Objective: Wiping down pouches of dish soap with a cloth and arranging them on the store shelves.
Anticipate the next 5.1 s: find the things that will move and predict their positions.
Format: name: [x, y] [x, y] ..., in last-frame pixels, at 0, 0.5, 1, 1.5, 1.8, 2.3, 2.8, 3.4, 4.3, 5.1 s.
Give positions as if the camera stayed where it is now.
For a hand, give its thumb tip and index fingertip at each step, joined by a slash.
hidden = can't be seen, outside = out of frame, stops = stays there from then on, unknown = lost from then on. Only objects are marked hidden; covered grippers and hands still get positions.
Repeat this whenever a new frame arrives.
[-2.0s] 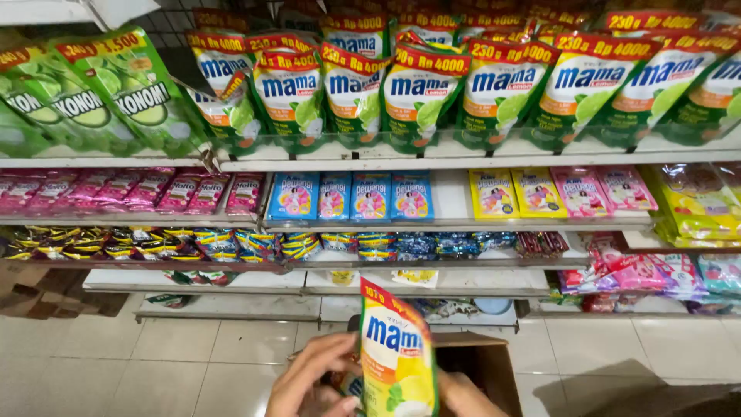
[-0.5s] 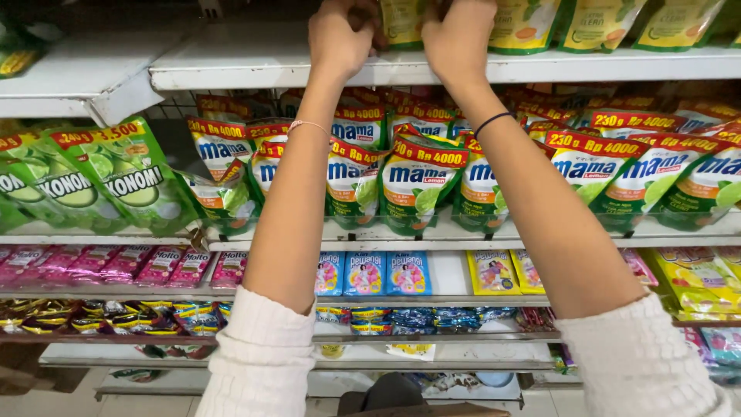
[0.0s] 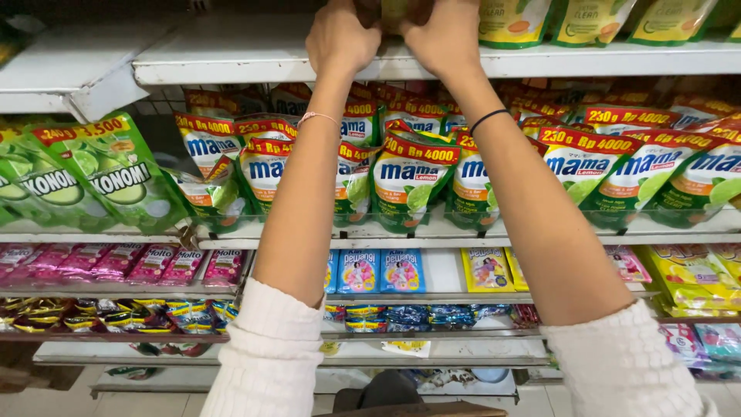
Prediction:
yellow Mama Lemon soap pouch: [396, 12] [394, 16] [404, 12] outside [412, 3] hidden hidden hidden hidden hidden
left hand: [378, 26]/[361, 11] [381, 38]/[363, 8] [379, 43]/[385, 9] [381, 39]/[387, 12] [381, 25]/[391, 10] outside outside outside outside outside
right hand: [400, 21]/[418, 9] [404, 29]/[417, 17] [405, 29]/[416, 16] [404, 32]/[419, 15] [409, 32]/[415, 22] outside/[488, 408] outside outside outside outside

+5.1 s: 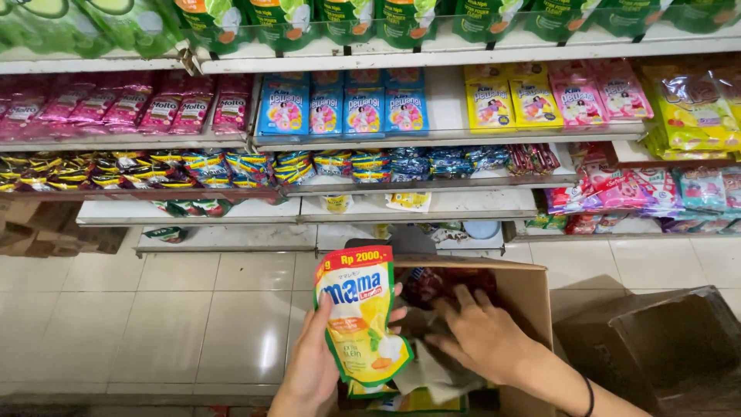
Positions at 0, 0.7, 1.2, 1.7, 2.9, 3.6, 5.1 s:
pair of yellow Mama Lemon soap pouches: [361, 315] [356, 312] [358, 311] [365, 318] [363, 310] [352, 296] [381, 301]
red checked cloth: [446, 285] [445, 301] [468, 312] [433, 387] [399, 381] [456, 309] [444, 385]
beige wiping cloth: [433, 365] [459, 359] [459, 359] [459, 359] [459, 359] hidden [442, 305]
left hand: [326, 293]/[373, 277] [312, 294]/[366, 267] [316, 295]/[351, 282] [327, 295]/[356, 285] [359, 308]/[358, 286] [305, 290]/[351, 269] [323, 292]/[368, 267]
right hand: [438, 346]/[440, 300] [476, 328]/[457, 285] [496, 344]/[493, 293] [449, 413]/[435, 368] [416, 383]/[400, 346] [502, 289]/[509, 247] [432, 333]/[427, 286]

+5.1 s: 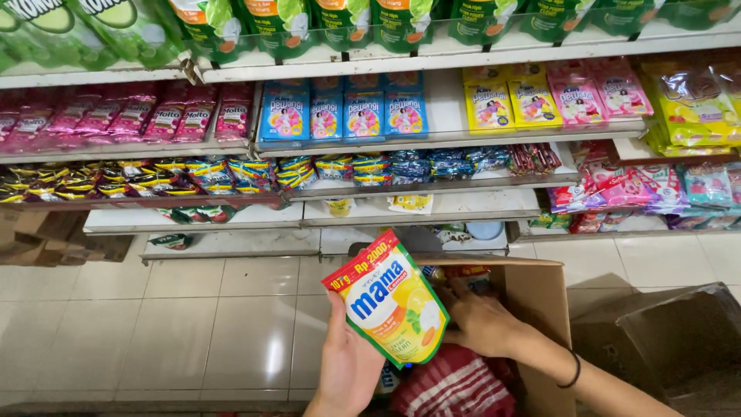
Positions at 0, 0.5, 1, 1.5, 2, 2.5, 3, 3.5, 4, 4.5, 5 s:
pair of yellow Mama Lemon soap pouches: [388, 301] [380, 301] [377, 302] [368, 283] [360, 287] [387, 303] [408, 293] [396, 300] [384, 320] [359, 302] [369, 306]
beige wiping cloth: [449, 303] [461, 308] [516, 315] [394, 337] [387, 308] [437, 275] [364, 310] [425, 357] [387, 288] [371, 314] [404, 338]
left hand: [329, 293]/[374, 267] [323, 294]/[366, 267] [323, 294]/[368, 270] [323, 288]/[370, 273] [328, 288]/[368, 267] [340, 295]/[377, 269] [349, 307]/[373, 289] [358, 282]/[388, 253] [347, 284]/[382, 262] [325, 291]/[350, 257] [321, 296]/[342, 260]
right hand: [439, 332]/[433, 284] [470, 323]/[467, 285] [531, 324]/[532, 290] outside/[409, 409] [401, 308]/[410, 269] [452, 292]/[455, 241] [394, 371]/[351, 318] [464, 377]/[442, 367] [414, 340]/[378, 300] [405, 381]/[364, 353] [436, 362]/[406, 348]

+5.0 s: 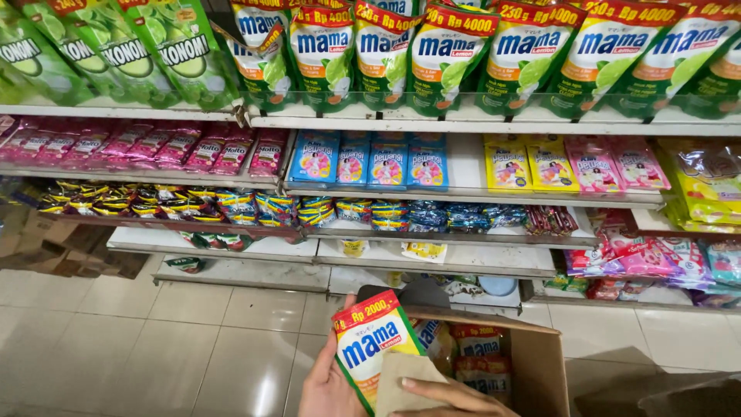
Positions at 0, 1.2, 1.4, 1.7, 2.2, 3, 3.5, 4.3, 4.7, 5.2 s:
pair of yellow Mama Lemon soap pouches: [377, 349] [389, 363] [386, 362] [383, 366] [371, 355] [403, 339] [393, 341] [380, 354] [383, 357] [393, 353]
beige wiping cloth: [410, 385] [462, 416] [464, 398] [461, 384] [452, 376] [356, 368] [351, 370] [402, 333] [402, 328] [445, 316]
left hand: [333, 333]/[356, 300] [371, 362]/[386, 325] [348, 360]/[369, 335] [350, 374]/[359, 345] [308, 341]/[358, 301] [381, 334]/[412, 317] [343, 340]/[394, 316] [338, 331]/[379, 308] stops
right hand: [439, 416]/[409, 397] [447, 415]/[434, 400] [457, 404]/[443, 368] [455, 374]/[439, 344] [444, 365]/[450, 338] [372, 406]/[336, 383] outside/[336, 394] [400, 341]/[381, 306] [395, 346]/[389, 302] [432, 312]/[431, 277]

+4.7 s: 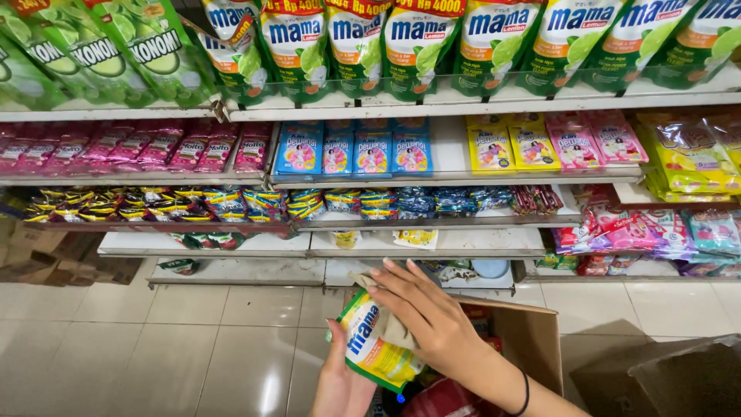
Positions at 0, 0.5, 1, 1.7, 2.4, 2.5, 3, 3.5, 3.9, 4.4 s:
pair of yellow Mama Lemon soap pouches: [376, 343] [385, 339] [386, 323] [369, 335] [362, 334] [360, 333] [379, 329] [383, 337] [387, 320] [402, 325]
beige wiping cloth: [391, 313] [433, 298] [368, 344] [412, 342] [393, 370] [413, 348] [390, 349] [480, 307] [425, 342] [493, 312]
left hand: [327, 322]/[371, 297] [327, 326]/[370, 293] [319, 321]/[380, 290] [317, 325]/[355, 289] [301, 329]/[353, 289] [302, 330]/[342, 290] [301, 328]/[366, 290] [316, 316]/[362, 282] [329, 303]/[382, 275] [342, 298]/[386, 268]
right hand: [385, 330]/[376, 287] [421, 295]/[418, 260] [379, 381]/[350, 343] [405, 341]/[399, 311] [398, 386]/[372, 359] [411, 346]/[397, 321] [389, 403]/[351, 394] [453, 319]/[464, 291] [439, 378]/[414, 357] [481, 338]/[466, 310]

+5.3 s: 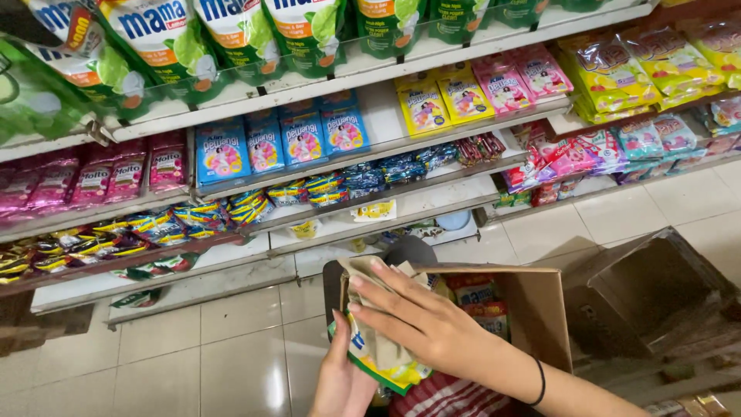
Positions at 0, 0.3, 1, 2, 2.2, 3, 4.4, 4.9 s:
pair of yellow Mama Lemon soap pouches: [377, 347] [361, 336] [365, 378] [359, 345] [366, 321] [350, 344] [339, 314] [345, 325]
beige wiping cloth: [382, 313] [390, 329] [378, 324] [430, 311] [334, 356] [384, 299] [319, 366] [335, 386]
left hand: [333, 316]/[372, 292] [304, 310]/[355, 282] [319, 345]/[356, 333] [360, 384]/[361, 344] [350, 383]/[338, 336] [352, 376]/[352, 342] [303, 356]/[323, 335] [300, 352]/[328, 330]
right hand: [390, 331]/[362, 308] [399, 355]/[368, 334] [360, 347]/[358, 303] [397, 313]/[397, 290] [346, 412]/[311, 402] [375, 323]/[360, 295] [334, 386]/[304, 348] outside/[329, 407]

